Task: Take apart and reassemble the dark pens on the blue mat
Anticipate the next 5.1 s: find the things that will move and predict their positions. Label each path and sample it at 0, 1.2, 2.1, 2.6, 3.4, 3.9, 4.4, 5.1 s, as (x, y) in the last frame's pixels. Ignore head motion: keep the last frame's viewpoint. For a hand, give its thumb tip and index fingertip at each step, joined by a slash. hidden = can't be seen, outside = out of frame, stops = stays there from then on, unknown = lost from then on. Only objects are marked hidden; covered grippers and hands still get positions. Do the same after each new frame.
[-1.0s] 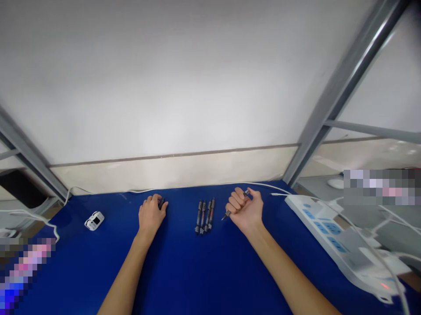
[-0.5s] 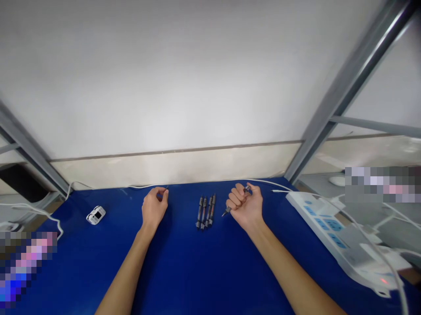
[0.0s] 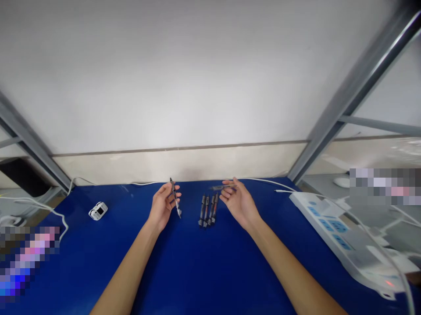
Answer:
dark pen: (176, 199) (194, 198) (197, 196) (198, 199) (199, 200) (198, 192) (196, 196) (200, 202)
left hand: (172, 184)/(175, 183) (187, 192)/(184, 190) (194, 195)/(189, 190) (194, 196)/(193, 195) (195, 196)/(194, 198) (176, 185)/(178, 191) (183, 188)/(184, 193) (199, 201)/(197, 198)
right hand: (234, 177)/(228, 181) (203, 204)/(197, 201) (204, 203)/(201, 205) (205, 203)/(204, 204) (205, 204)/(205, 205) (213, 198)/(205, 193) (211, 201)/(202, 195) (207, 203)/(205, 204)

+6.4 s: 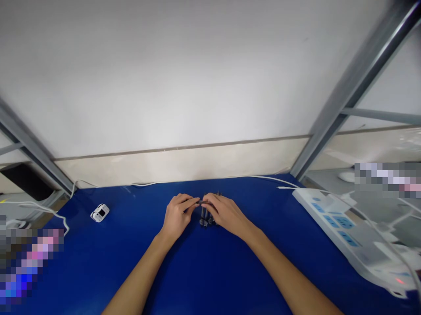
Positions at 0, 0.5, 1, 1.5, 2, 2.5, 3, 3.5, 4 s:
dark pen: (201, 201) (200, 199) (203, 199) (205, 201) (245, 197) (244, 199) (237, 178) (231, 205) (222, 208)
dark pen: (201, 218) (201, 218) (201, 218) (201, 218) (201, 218) (201, 218) (201, 209) (198, 210) (194, 211)
dark pen: (206, 220) (206, 220) (206, 220) (206, 220) (206, 220) (206, 220) (206, 220) (204, 209) (200, 210)
left hand: (197, 204)/(202, 198) (196, 203)/(201, 197) (197, 202)/(200, 198) (205, 206)/(206, 200) (191, 197)/(193, 195) (193, 199)/(194, 195) (208, 215)/(210, 200) (218, 234)/(220, 208) (218, 236)/(218, 207)
right hand: (205, 203)/(203, 203) (205, 202)/(204, 199) (207, 197)/(209, 203) (211, 190)/(210, 190) (256, 179)/(252, 181) (254, 180)/(251, 185) (253, 171)/(239, 176) (224, 215)/(223, 202) (219, 205)/(214, 195)

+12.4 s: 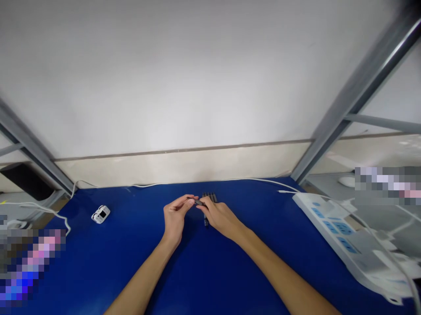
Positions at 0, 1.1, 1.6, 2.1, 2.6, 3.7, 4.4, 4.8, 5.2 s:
left hand: (194, 200)/(193, 195) (195, 200)/(193, 194) (193, 199)/(193, 201) (191, 197)/(191, 202) (183, 193)/(183, 199) (183, 194)/(185, 192) (194, 200)/(193, 192) (193, 200)/(189, 189) (192, 200)/(189, 190)

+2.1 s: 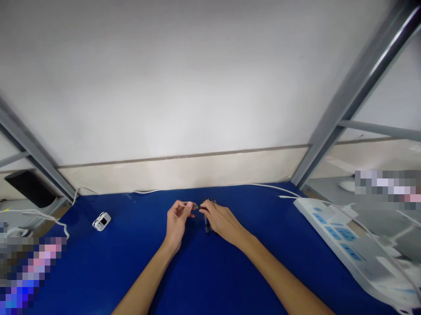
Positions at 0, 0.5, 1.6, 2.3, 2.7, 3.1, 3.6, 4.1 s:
left hand: (191, 203)/(192, 208) (184, 199)/(183, 206) (183, 200)/(185, 198) (194, 206)/(193, 198) (193, 206)/(189, 195) (193, 206)/(189, 196) (192, 205)/(189, 198) (188, 203)/(186, 199)
right hand: (203, 210)/(202, 210) (204, 209)/(203, 206) (204, 210)/(204, 206) (204, 209)/(205, 211) (204, 209)/(204, 210) (204, 209)/(204, 210) (203, 210)/(204, 211) (204, 205)/(204, 195)

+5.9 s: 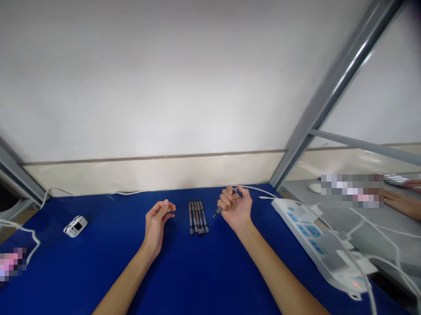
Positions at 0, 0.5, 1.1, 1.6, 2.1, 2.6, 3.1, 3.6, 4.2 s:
dark pen: (200, 216) (200, 216) hidden hidden (194, 193) (181, 214) (184, 209) stops
dark pen: (226, 202) (193, 195) (155, 201) (145, 207) (139, 216) stops
dark pen: (191, 218) (191, 218) (189, 218) (185, 207) (191, 218) hidden hidden hidden hidden
left hand: (168, 201)/(172, 205) (174, 203)/(180, 206) (164, 200)/(162, 195) (158, 203)/(155, 199) (167, 201)/(167, 196) (172, 202)/(171, 207) (174, 205)/(173, 199) (174, 203)/(174, 208) (170, 202)/(169, 205)
right hand: (238, 183)/(234, 194) (213, 185)/(206, 188) (185, 216)/(191, 215) (190, 210)/(193, 215) (198, 201)/(195, 198) (185, 216)/(184, 218) (188, 212)/(185, 213) (189, 211)/(188, 212) (189, 210)/(189, 213)

